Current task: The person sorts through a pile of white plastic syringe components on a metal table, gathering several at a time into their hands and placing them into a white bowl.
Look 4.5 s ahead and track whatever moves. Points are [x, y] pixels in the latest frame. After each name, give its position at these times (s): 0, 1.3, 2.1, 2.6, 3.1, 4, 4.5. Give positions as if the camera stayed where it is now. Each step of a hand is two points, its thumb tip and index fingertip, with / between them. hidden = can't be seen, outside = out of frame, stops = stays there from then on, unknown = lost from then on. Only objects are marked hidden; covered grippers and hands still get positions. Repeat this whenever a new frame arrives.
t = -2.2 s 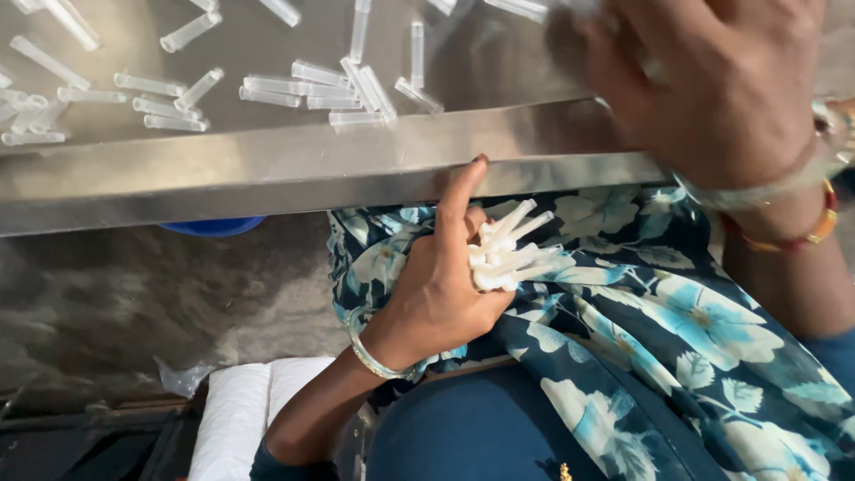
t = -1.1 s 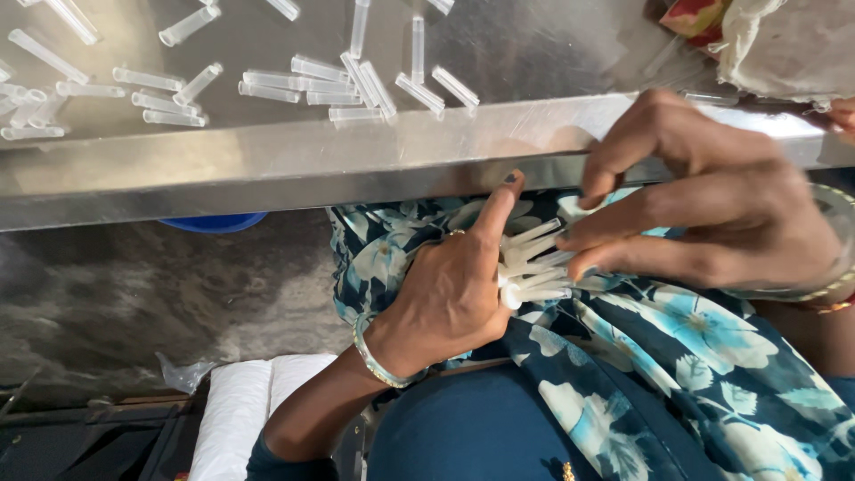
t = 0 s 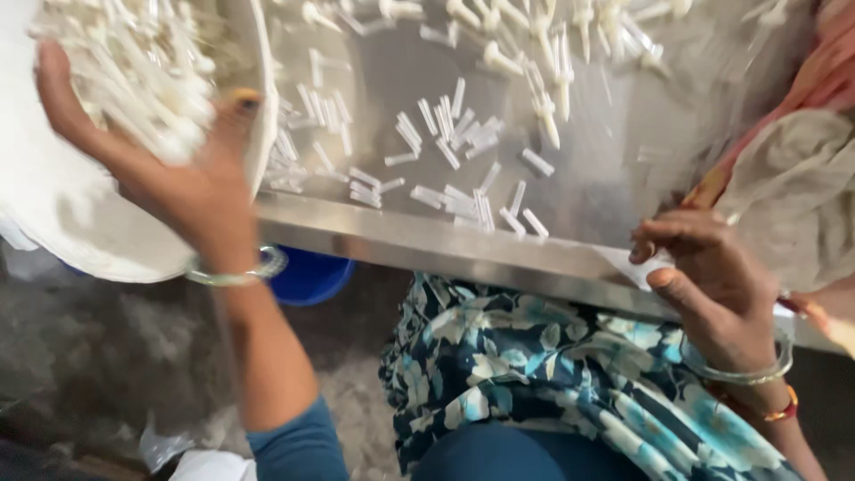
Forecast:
loose clump of white syringe parts: hidden hidden outside outside [644, 111] [626, 59] hidden
left hand: [266, 141]/[145, 92] [522, 136]/[482, 67] outside [550, 5]/outside [645, 91]/[650, 80] [627, 132]/[662, 92] [589, 148]/[638, 99]
right hand: [649, 276]/[651, 232] [518, 236]/[498, 210] outside [563, 8]/outside [711, 143]/[718, 105] [711, 184]/[720, 131] [768, 197]/[799, 141]

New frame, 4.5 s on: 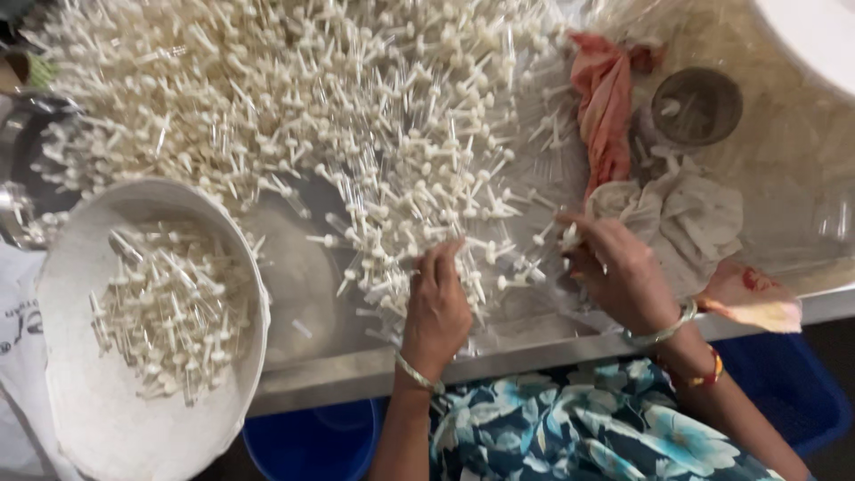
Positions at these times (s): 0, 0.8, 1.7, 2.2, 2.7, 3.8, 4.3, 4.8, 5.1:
bunch of white plastic syringe parts: hidden [521, 290] [430, 331] [489, 294] [480, 282] [446, 270] [445, 284] [466, 308] [464, 320]
left hand: [452, 280]/[459, 240] [526, 298]/[521, 269] [467, 330]/[451, 327] [473, 299]/[472, 276] [466, 312]/[454, 284] [470, 278]/[476, 272] [476, 289]/[476, 280] [513, 319]/[508, 302] [493, 318]/[497, 306]
right hand: [574, 258]/[561, 222] [538, 310]/[542, 282] [554, 274]/[536, 250] [507, 273]/[499, 252] [522, 277]/[518, 265] [488, 260]/[487, 245] [497, 266]/[496, 245] [522, 357]/[499, 320] [515, 357]/[494, 325]

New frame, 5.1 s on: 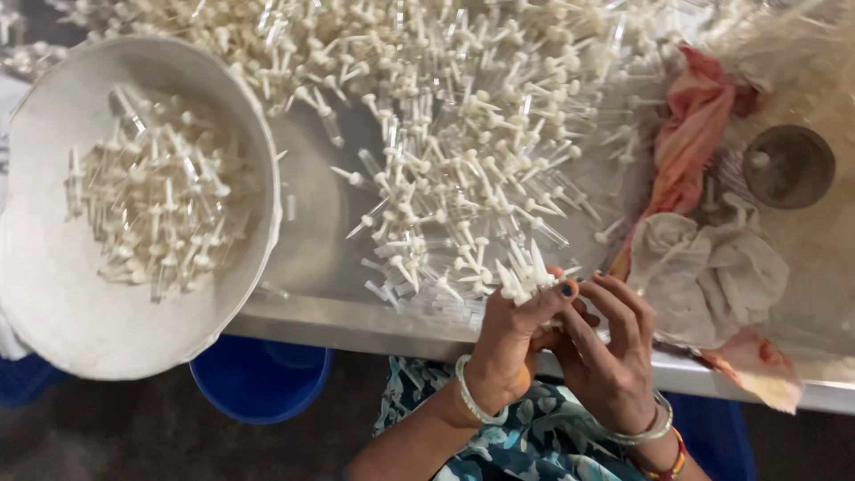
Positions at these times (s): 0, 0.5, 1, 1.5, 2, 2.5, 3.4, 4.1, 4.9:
bunch of white plastic syringe parts: [526, 278] [520, 283] [523, 321] [530, 393] [493, 393] [505, 412] [498, 402] [509, 413] [503, 402]
left hand: [564, 290]/[565, 277] [559, 304]/[562, 286] [562, 349]/[554, 316] [551, 436]/[557, 394] [530, 428]/[515, 404] [531, 434]/[521, 410] [523, 429]/[512, 356] [509, 429]/[514, 354] [522, 420]/[508, 344]
right hand: [557, 332]/[559, 296] [553, 344]/[559, 311] [600, 374]/[590, 334] [575, 418]/[524, 358] [581, 306]/[577, 295] [581, 392]/[574, 371] [561, 308]/[546, 290] [558, 427]/[553, 406] [553, 302]/[546, 281]

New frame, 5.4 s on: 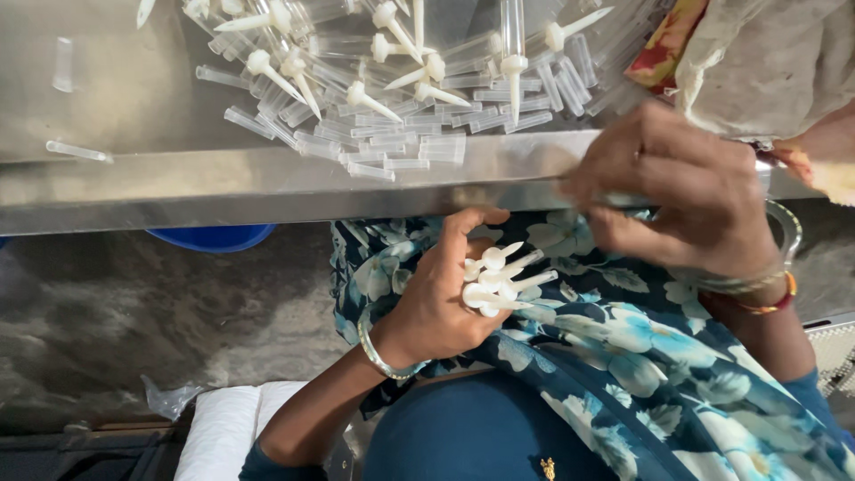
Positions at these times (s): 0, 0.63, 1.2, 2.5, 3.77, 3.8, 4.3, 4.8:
bunch of white plastic syringe parts: [498, 282] [512, 298] [502, 283] [502, 280] [513, 286] [512, 282] [501, 274] [506, 276]
left hand: [520, 297]/[498, 210] [502, 314]/[508, 218] [519, 301]/[500, 210] [513, 295]/[496, 205] [512, 300]/[502, 207] [509, 298]/[498, 205] [510, 294]/[490, 194] [505, 296]/[497, 200]
right hand: [577, 190]/[570, 170] [570, 285]/[554, 260] [550, 135]/[552, 131] [559, 124]/[571, 117] [547, 254]/[560, 220] [548, 223]/[568, 188] [583, 291]/[578, 278] [528, 315]/[552, 282]

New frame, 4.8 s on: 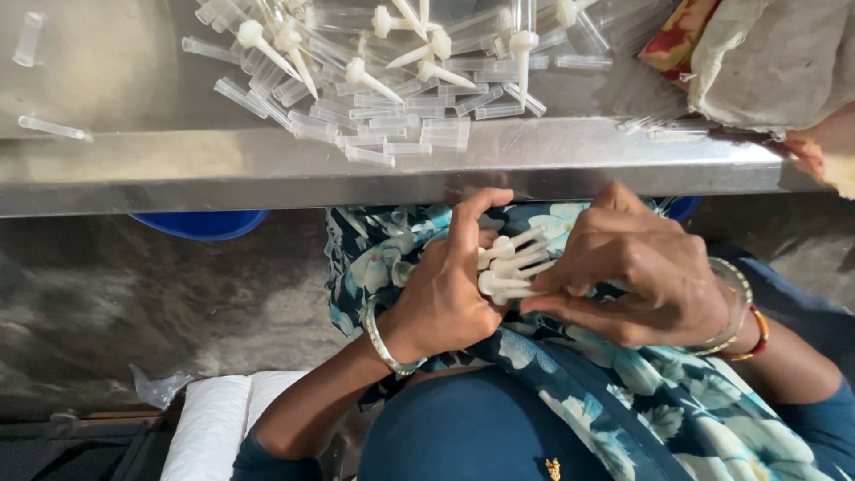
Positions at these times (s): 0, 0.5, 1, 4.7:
left hand: [507, 289]/[502, 191] [509, 281]/[490, 186] [510, 282]/[491, 186] outside
right hand: [534, 309]/[560, 275] [583, 105]/[597, 87] [545, 289]/[543, 254] [696, 17]/[714, 38]

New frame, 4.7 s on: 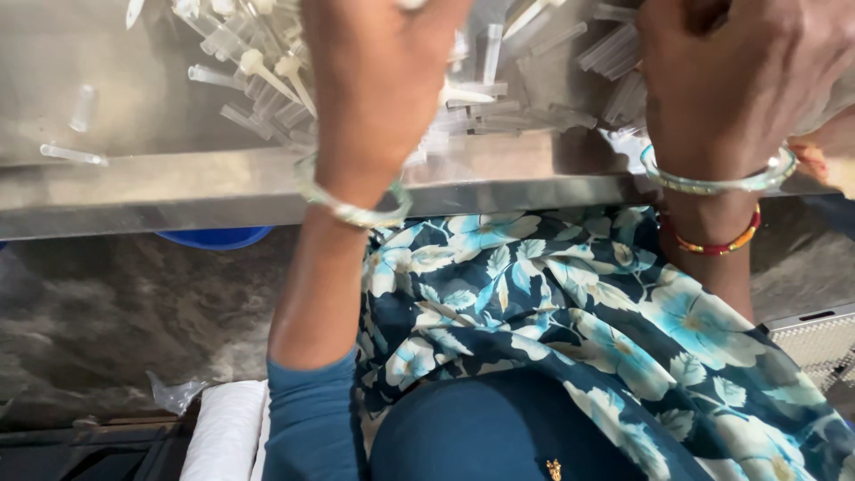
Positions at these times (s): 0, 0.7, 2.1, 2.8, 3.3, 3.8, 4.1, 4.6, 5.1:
bunch of white plastic syringe parts: hidden [445, 124] [434, 79] [500, 118] [469, 121] [249, 159] [179, 246] [437, 246] [469, 263]
left hand: outside [442, 124]/[446, 85] [501, 81]/[504, 42] [563, 128]/[532, 69] [525, 138]/[514, 95] [340, 185]/[289, 115] [264, 234]/[192, 184] [477, 279]/[459, 221] [497, 281]/[489, 231]
right hand: [698, 19]/[717, 41] [650, 69]/[677, 45] [516, 178]/[524, 85] [497, 207]/[546, 146] [575, 197]/[624, 176] [492, 170]/[486, 138] [351, 193]/[304, 168] [613, 121]/[606, 102] [561, 134]/[554, 119]

